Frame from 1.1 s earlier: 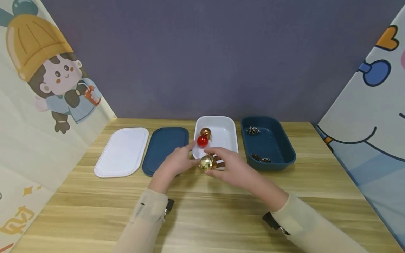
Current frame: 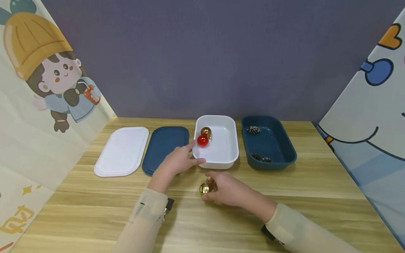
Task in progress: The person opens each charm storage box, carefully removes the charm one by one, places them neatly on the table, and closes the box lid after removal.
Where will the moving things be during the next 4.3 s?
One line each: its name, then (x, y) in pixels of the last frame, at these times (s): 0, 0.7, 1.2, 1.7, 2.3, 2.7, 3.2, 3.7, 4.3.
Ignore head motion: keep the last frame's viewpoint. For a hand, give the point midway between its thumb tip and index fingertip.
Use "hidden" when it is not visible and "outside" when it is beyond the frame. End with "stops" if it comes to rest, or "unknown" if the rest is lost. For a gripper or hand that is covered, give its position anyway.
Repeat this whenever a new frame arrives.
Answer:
right hand: (205, 187) (207, 188) (208, 191) (204, 191) (205, 192) (207, 192) (207, 187) (213, 157) (208, 139)

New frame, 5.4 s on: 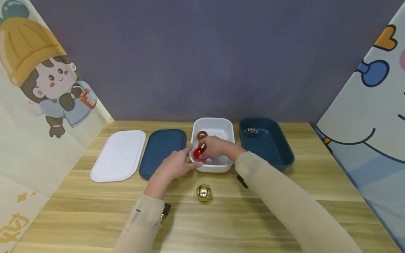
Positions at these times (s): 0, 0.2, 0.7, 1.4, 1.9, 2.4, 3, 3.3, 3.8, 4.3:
red ball ornament: (199, 153) (199, 153) (205, 148) (219, 162) (233, 186) (231, 191) (231, 193) (232, 192) (229, 193) (228, 192)
right hand: (201, 154) (200, 155) (204, 150) (220, 165) (233, 191) (232, 196) stops

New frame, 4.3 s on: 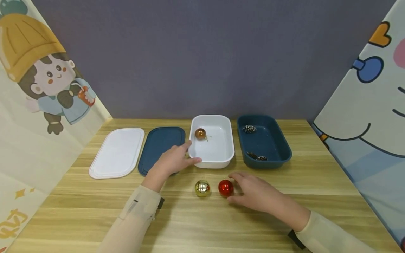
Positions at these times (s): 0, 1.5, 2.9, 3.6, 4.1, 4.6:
bronze ball ornament: (200, 134) (200, 134) (200, 134) (200, 134) (198, 142) (201, 138)
right hand: (231, 190) (226, 190) (212, 124) (203, 129) (198, 142) (200, 140)

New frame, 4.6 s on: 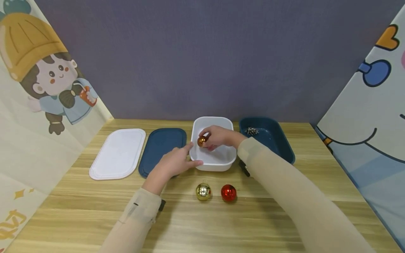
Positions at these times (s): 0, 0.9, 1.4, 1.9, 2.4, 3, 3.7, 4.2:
bronze ball ornament: (202, 141) (212, 132) (223, 138) (231, 146) (242, 161) (258, 178) (260, 186) (259, 191)
right hand: (202, 142) (208, 134) (220, 140) (230, 145) (241, 159) (257, 176) (258, 187) (257, 192)

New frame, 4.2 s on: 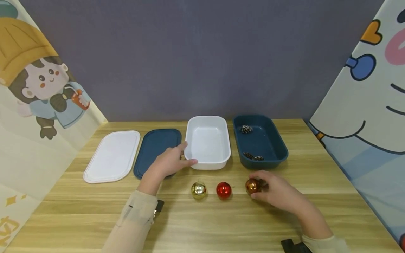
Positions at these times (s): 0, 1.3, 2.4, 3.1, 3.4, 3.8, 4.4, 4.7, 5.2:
bronze ball ornament: (252, 186) (262, 189) stops
right hand: (252, 189) (260, 192) (258, 190) (260, 190) (260, 188) (255, 191) (255, 191) (255, 190) (258, 187)

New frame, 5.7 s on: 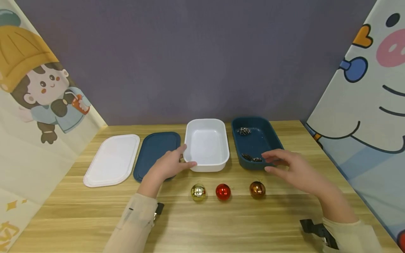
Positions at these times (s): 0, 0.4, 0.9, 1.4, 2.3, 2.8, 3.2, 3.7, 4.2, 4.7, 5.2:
small pine cone: (247, 157) (247, 157) (247, 157) (247, 157) (251, 155) (252, 145) (252, 142) (244, 135) (232, 143) (217, 147) (203, 156)
left hand: (192, 154) (192, 154) (211, 139) (245, 144) (254, 158) (255, 148) (259, 144) (251, 138) (238, 146) (225, 151) (208, 160)
right hand: (266, 164) (270, 147) stops

